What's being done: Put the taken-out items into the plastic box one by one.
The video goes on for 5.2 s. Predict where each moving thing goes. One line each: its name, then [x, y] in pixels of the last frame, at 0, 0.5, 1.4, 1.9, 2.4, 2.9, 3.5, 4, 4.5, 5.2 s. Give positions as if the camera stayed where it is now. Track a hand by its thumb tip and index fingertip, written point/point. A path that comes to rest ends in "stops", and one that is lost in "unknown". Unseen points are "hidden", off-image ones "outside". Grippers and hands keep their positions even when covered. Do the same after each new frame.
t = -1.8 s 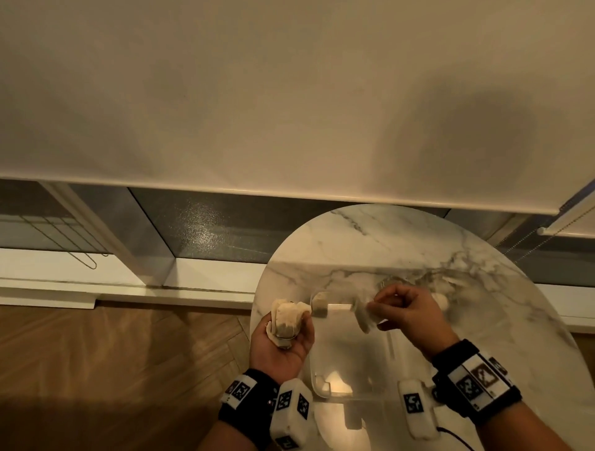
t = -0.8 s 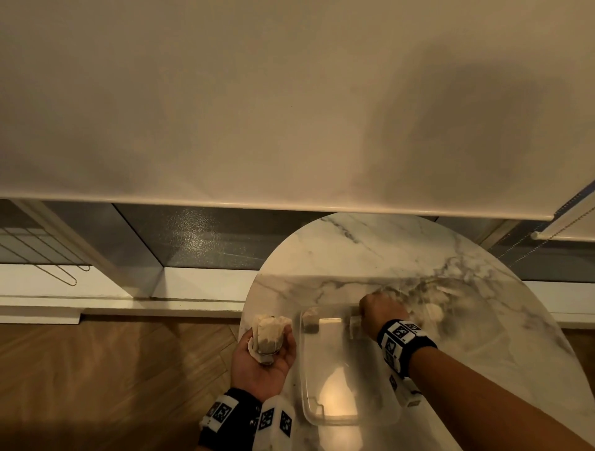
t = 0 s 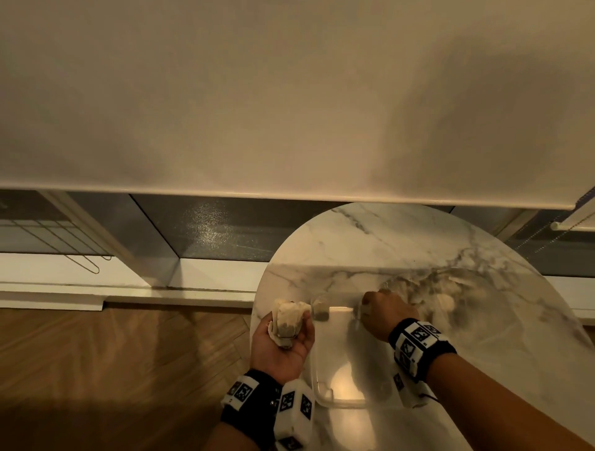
small bunch of tea bags: [288, 322] [305, 333] [284, 335] [268, 338] [265, 340] [267, 337] [274, 335] [290, 333] [287, 341] [258, 352]
white tea bag: hidden [317, 326] [337, 302] [330, 328] [320, 317] [320, 313] [321, 313] hidden hidden [319, 314]
white tea bag: hidden hidden hidden hidden hidden hidden hidden [306, 329] [317, 324] [326, 339]
left hand: [281, 307]/[300, 304] [308, 314]/[324, 311] [281, 321]/[299, 320] [264, 326]/[284, 323] [260, 329]/[279, 325] [264, 324]/[282, 322] [270, 321]/[288, 320] [289, 318]/[311, 321] [288, 328]/[306, 326] [258, 339]/[276, 333]
right hand: [362, 311]/[362, 306] [312, 324]/[313, 317] [344, 291]/[344, 295] [338, 326]/[332, 322] [329, 318]/[329, 318] [326, 307]/[332, 308] [330, 316]/[336, 309] [316, 322]/[316, 323] [333, 319]/[332, 322] [330, 328]/[330, 331]

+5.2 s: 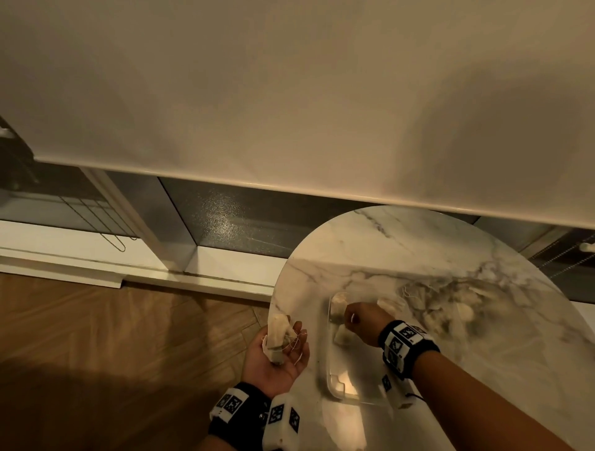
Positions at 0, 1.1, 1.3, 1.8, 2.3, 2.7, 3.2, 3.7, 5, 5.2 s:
small bunch of tea bags: [278, 338] [268, 337] [271, 337] [290, 325] [316, 327] [304, 327] [279, 333] [278, 333] [305, 333] [301, 338]
white tea bag: [342, 334] [336, 320] [337, 319] hidden hidden hidden hidden hidden hidden hidden
white tea bag: hidden hidden hidden hidden [320, 313] [328, 295] [341, 316] [336, 326] hidden hidden
left hand: [279, 326]/[296, 322] [268, 326]/[288, 324] [271, 326]/[292, 324] [290, 311]/[310, 309] [325, 311]/[338, 311] [308, 309]/[328, 310] [282, 315]/[299, 314] [281, 318]/[298, 319] [313, 311]/[333, 313] [320, 315]/[336, 315]
right hand: [347, 324]/[347, 327] [353, 308]/[354, 305] [346, 319]/[345, 314] [330, 303]/[330, 302] [325, 307]/[324, 305] [340, 290]/[341, 296] [351, 309]/[350, 311] [337, 321]/[337, 321] [322, 312]/[324, 314] [329, 311]/[330, 313]

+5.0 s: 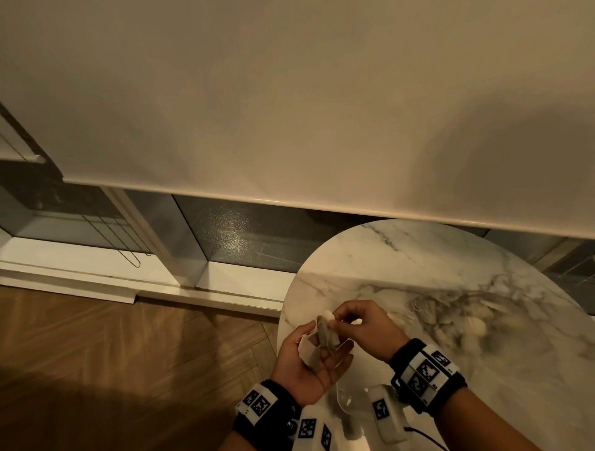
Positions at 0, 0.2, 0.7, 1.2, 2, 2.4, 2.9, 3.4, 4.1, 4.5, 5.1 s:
small bunch of tea bags: [314, 346] [310, 351] [317, 349] [303, 359] [293, 360] [293, 363] [289, 365] [297, 363] hidden hidden hidden
white tea bag: [324, 332] [329, 329] [339, 331] [358, 338] [347, 344] [347, 346] [346, 344] [347, 343] hidden hidden hidden
white tea bag: hidden hidden hidden hidden hidden hidden hidden hidden [330, 345] [350, 340] [346, 353]
left hand: [322, 323]/[341, 325] [329, 328]/[345, 328] [336, 329]/[354, 331] [316, 341]/[323, 344] [307, 344]/[313, 344] [304, 346]/[311, 346] [301, 348]/[308, 349] [306, 338]/[311, 345] [324, 332]/[334, 338] [336, 361]/[333, 358] [343, 380]/[336, 365]
right hand: [331, 324]/[333, 327] [337, 323]/[339, 325] [345, 317]/[342, 317] [362, 327]/[360, 327] [346, 342]/[346, 340] [346, 339]/[352, 336] [347, 353]/[351, 345] [351, 352]/[356, 346] [334, 343]/[340, 346] [358, 340]/[361, 341] [347, 350]/[351, 348]

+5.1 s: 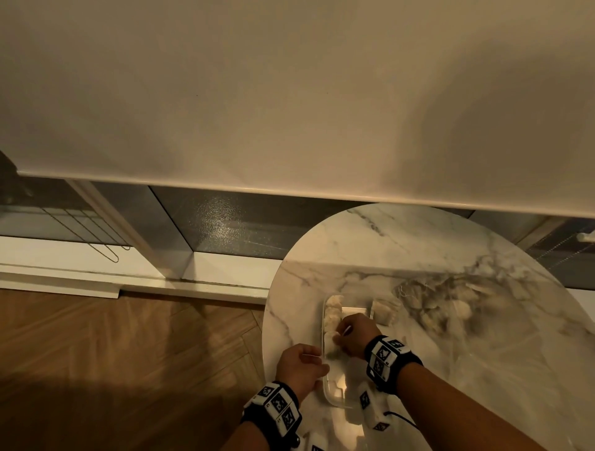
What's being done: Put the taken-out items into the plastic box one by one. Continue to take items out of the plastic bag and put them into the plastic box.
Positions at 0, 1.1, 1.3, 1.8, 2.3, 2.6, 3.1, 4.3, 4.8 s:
clear plastic bag: [465, 315] [465, 315] [465, 315] [465, 315] [465, 315] [465, 315] [465, 315] [469, 323] [480, 322]
left hand: [329, 371]/[322, 356] [331, 372]/[323, 357] [330, 370]/[323, 356] [330, 370]/[323, 358] [325, 365]/[319, 352] [354, 344]/[350, 336] [499, 406]/[503, 390] [537, 402]/[583, 372] [525, 398]/[560, 366]
right hand: [333, 339]/[337, 338] [326, 348]/[336, 338] [330, 343]/[340, 331] [337, 333]/[340, 316] [340, 330]/[350, 300] [389, 341]/[390, 331] [529, 430]/[504, 400] [492, 349]/[474, 330] unknown

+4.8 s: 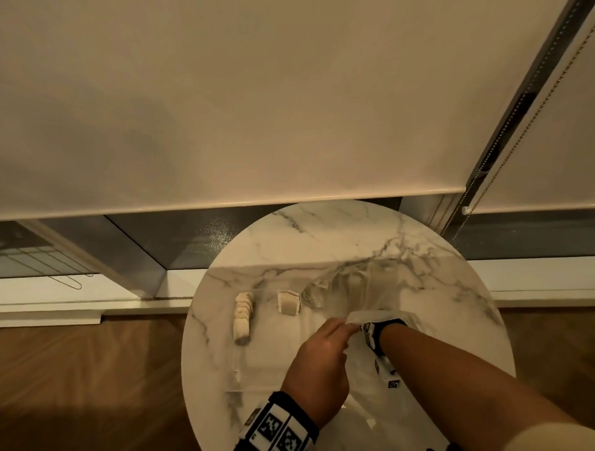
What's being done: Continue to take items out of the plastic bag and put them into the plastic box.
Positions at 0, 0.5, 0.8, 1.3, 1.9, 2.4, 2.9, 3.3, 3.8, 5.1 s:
clear plastic bag: [358, 299] [355, 295] [354, 296] [357, 302] [382, 301] stops
large bunch of tea bags: hidden hidden [376, 332] [390, 328] [285, 294] [246, 309] [238, 320] [227, 323] [210, 331] [147, 351]
white tea bag: hidden hidden hidden hidden hidden hidden hidden [230, 284] [201, 292] [227, 338]
left hand: [340, 359]/[367, 327] [342, 327]/[350, 295] [343, 321]/[344, 292] [359, 367]/[364, 363] [300, 305]/[332, 319] [257, 293]/[282, 290] [232, 289]/[268, 294] [223, 298]/[257, 301] [213, 302]/[234, 309] [157, 329]/[157, 338]

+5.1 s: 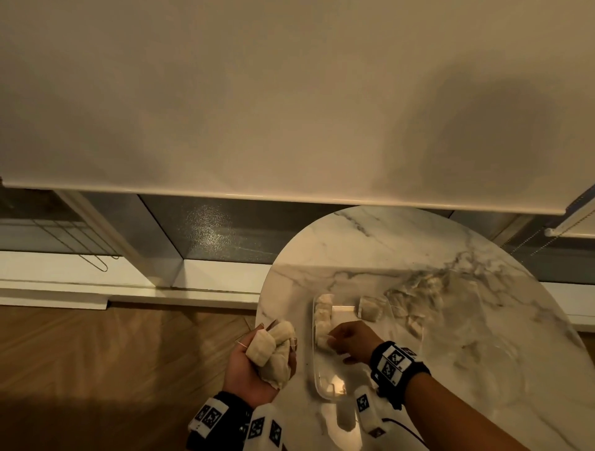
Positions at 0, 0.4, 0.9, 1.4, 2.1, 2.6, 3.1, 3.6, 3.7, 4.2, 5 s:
large bunch of tea bags: [273, 352] [262, 360] [257, 368] [259, 367] [299, 349] [283, 356] [259, 371] [255, 371] [256, 369] [261, 367] [259, 374]
white tea bag: hidden hidden hidden hidden [308, 328] [334, 304] [327, 365] [323, 351] stops
left hand: [280, 328]/[283, 339] [267, 340]/[259, 344] [249, 344]/[267, 343] [257, 340]/[272, 341] [295, 320]/[321, 320] [282, 331]/[300, 333] [262, 348]/[273, 345] [255, 347]/[272, 344] [251, 346]/[271, 343] [262, 351]/[277, 342] [260, 358]/[276, 346]
right hand: [329, 342]/[329, 339] [327, 342]/[328, 338] [317, 346]/[329, 334] [323, 328]/[330, 325] [316, 329]/[320, 332] [346, 308]/[348, 307] [331, 354]/[331, 353] [321, 336]/[322, 333] [321, 334]/[323, 330] [323, 362]/[332, 354] [322, 359]/[334, 350]

